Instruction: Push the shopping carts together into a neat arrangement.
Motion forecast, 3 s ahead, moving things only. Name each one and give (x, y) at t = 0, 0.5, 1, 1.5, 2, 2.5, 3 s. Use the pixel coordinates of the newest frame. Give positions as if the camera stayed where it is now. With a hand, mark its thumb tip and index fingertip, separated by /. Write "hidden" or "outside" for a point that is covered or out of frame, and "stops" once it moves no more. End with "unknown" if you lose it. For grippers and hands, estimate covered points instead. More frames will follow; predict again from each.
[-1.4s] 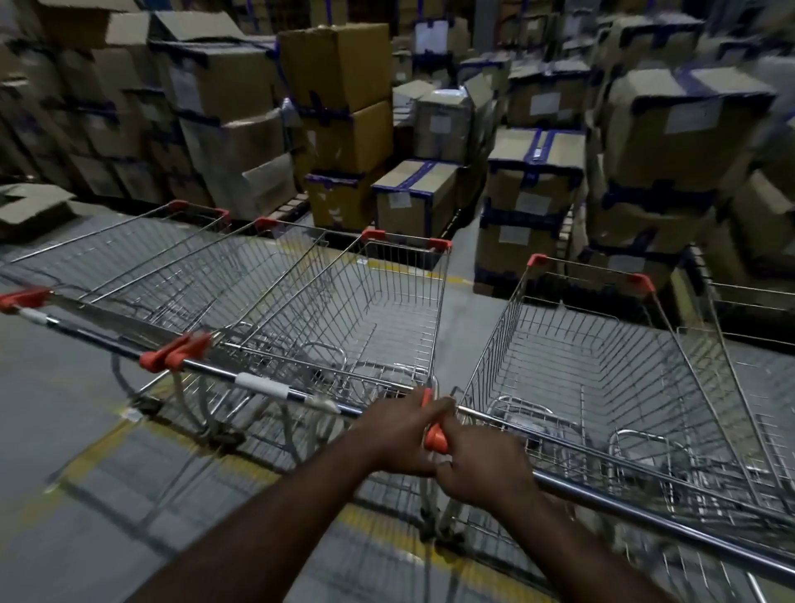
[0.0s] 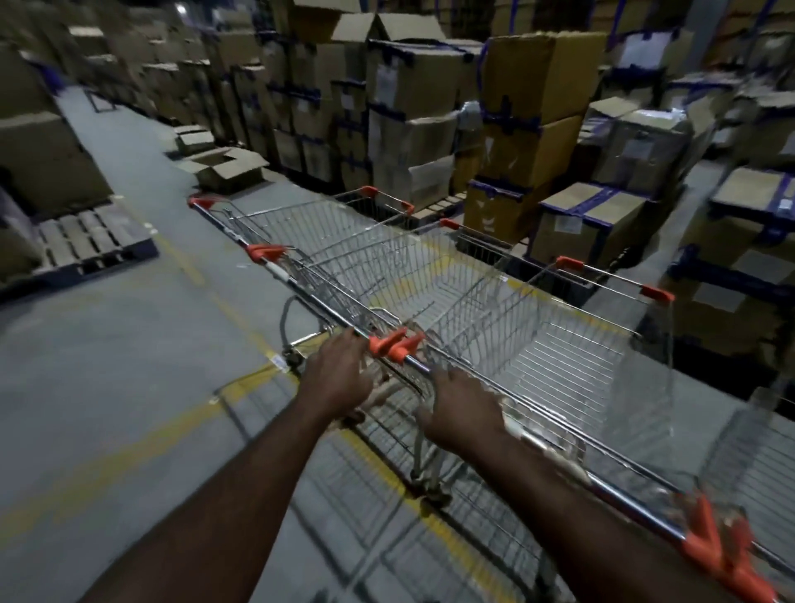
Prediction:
wire shopping cart with red corners: (404, 286) (403, 256) (344, 256) (330, 249) stops
wire shopping cart with red corners: (559, 367) (526, 333) (465, 312) (437, 314) (432, 306) (451, 306) (436, 302)
left hand: (374, 373)/(372, 347) (290, 332)/(287, 304) (250, 279)/(268, 246) (267, 271)/(283, 251) (276, 258)/(291, 240) (278, 263)/(293, 243) (276, 256)/(289, 238)
right hand: (415, 407)/(431, 372) (349, 346)/(372, 337) (355, 348)/(383, 332) (360, 348)/(392, 330) (369, 341)/(395, 318) (378, 346)/(405, 326) (375, 338)/(407, 309)

